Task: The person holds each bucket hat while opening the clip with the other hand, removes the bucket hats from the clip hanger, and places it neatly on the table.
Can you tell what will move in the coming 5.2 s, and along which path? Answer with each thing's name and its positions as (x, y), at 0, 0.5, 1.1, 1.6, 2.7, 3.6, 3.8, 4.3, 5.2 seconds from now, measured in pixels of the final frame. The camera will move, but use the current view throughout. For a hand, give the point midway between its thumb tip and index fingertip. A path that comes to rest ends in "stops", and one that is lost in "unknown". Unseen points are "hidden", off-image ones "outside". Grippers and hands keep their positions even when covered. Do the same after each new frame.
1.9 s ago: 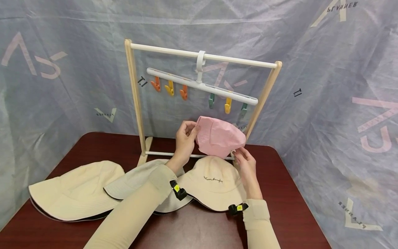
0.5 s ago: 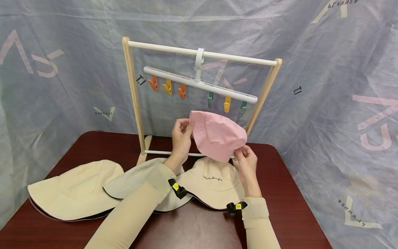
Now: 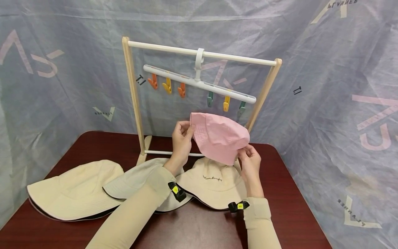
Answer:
pink bucket hat: (220, 137) (222, 139) (224, 142) (224, 143) (226, 147) (226, 149) (226, 150) (235, 153) (248, 160)
left hand: (194, 124) (195, 128) (195, 133) (196, 136) (196, 140) (193, 141) (193, 141) (199, 147) (215, 159)
right hand: (240, 146) (245, 145) (251, 145) (253, 145) (254, 145) (254, 147) (254, 147) (261, 145) (270, 149)

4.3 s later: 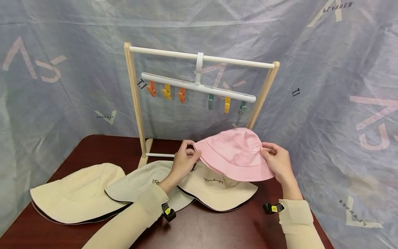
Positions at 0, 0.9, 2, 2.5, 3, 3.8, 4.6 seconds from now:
pink bucket hat: (236, 154) (249, 162) (261, 169) (265, 172) (265, 175) (265, 178) (264, 180)
left hand: (200, 148) (216, 161) (230, 172) (234, 176) (236, 178) (237, 180) (237, 181)
right hand: (261, 147) (271, 150) (278, 155) (280, 157) (280, 161) (280, 165) (279, 169)

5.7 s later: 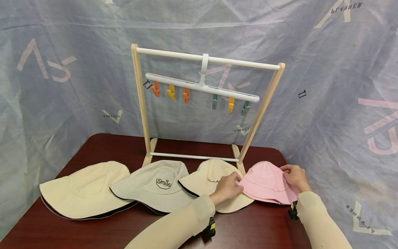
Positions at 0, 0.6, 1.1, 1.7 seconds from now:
left hand: (242, 185) (242, 186) (241, 185) (234, 180)
right hand: (283, 172) (283, 172) (283, 171) (278, 162)

